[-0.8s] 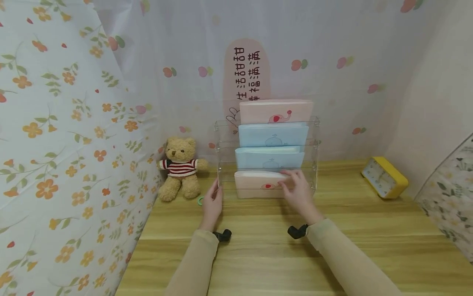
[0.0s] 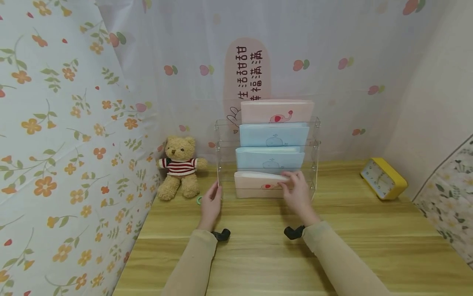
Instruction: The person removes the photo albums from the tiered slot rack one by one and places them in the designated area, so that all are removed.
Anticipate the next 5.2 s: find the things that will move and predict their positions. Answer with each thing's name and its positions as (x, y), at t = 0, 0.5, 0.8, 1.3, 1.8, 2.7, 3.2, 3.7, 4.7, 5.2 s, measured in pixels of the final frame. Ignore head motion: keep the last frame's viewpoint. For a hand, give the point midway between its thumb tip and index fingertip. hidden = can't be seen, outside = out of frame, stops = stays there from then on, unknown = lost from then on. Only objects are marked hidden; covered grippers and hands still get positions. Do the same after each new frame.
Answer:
pink elephant photo album: (264, 185) (263, 184) (261, 177) (259, 192) (260, 207) (261, 207) (268, 217) (271, 228) (270, 242) (270, 243)
right hand: (283, 180) (283, 178) (284, 173) (283, 183) (281, 197) (281, 197) (285, 200) (284, 209) (283, 225) (282, 225)

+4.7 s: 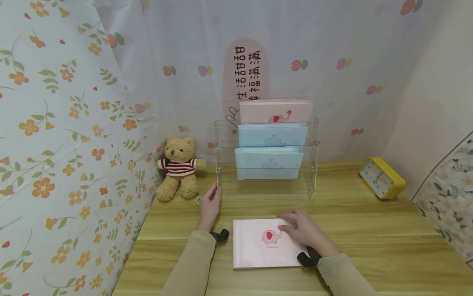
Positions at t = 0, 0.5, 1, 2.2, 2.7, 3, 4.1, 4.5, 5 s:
blue whale photo album: (268, 164) (268, 164) (268, 164) (268, 164) (267, 163) (267, 164) (279, 151) (299, 160) (342, 167)
right hand: (282, 225) (281, 225) (282, 221) (286, 153) (285, 153) (284, 156) (301, 148) (327, 163) (370, 179)

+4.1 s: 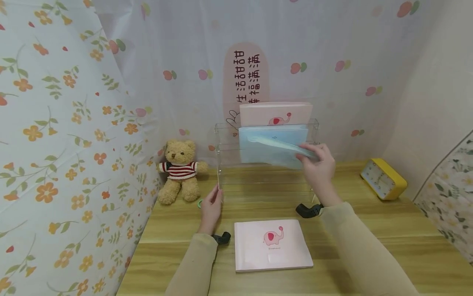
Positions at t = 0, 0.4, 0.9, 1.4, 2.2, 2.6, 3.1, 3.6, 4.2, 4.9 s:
blue whale photo album: (279, 153) (299, 161) (342, 169) (355, 177) (342, 191) (335, 192) (331, 191) (329, 189) stops
right hand: (301, 150) (327, 164) (371, 180) (380, 189) (369, 193) (365, 193) (355, 194) (352, 194) (346, 197) (344, 197)

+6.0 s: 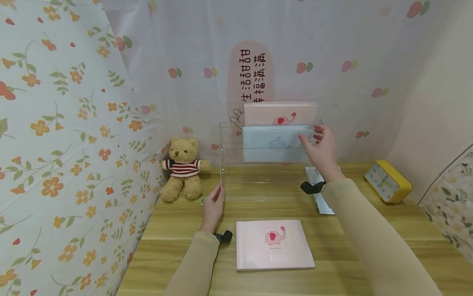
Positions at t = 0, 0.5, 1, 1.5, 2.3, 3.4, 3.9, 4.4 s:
blue whale photo album: (277, 143) (277, 143) (276, 144) (274, 133) (269, 181) (275, 202) (274, 208) (272, 213)
right hand: (309, 130) (300, 127) (294, 132) (296, 123) (289, 170) (292, 188) (290, 193) (287, 197)

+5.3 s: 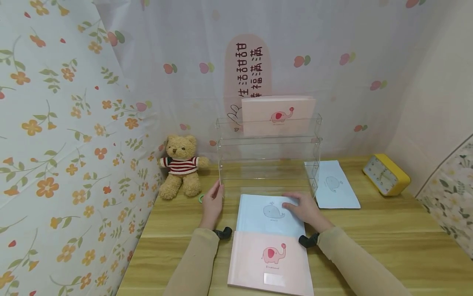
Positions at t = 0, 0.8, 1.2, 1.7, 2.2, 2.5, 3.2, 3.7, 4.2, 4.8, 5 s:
pink elephant photo album: (278, 116) (278, 116) (278, 116) (278, 116) (278, 116) (276, 116) (274, 117) (270, 111) (285, 153) (310, 193) (322, 203)
right hand: (285, 200) (288, 203) (288, 185) (299, 132) (301, 100) (294, 99) (293, 102) (297, 96) (307, 136) (330, 177) (341, 186)

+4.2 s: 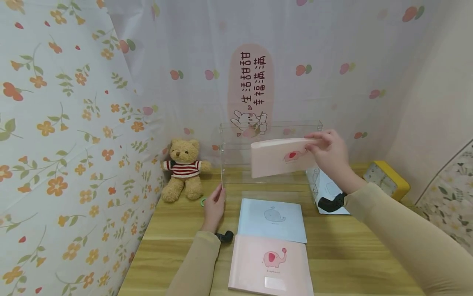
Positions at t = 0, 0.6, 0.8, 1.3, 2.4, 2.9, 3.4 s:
pink elephant photo album: (286, 157) (310, 197) (322, 207) (343, 219) (351, 240) (351, 244) (352, 251)
right hand: (308, 142) (330, 182) (341, 191) (363, 204) (363, 217) (359, 222) (356, 230)

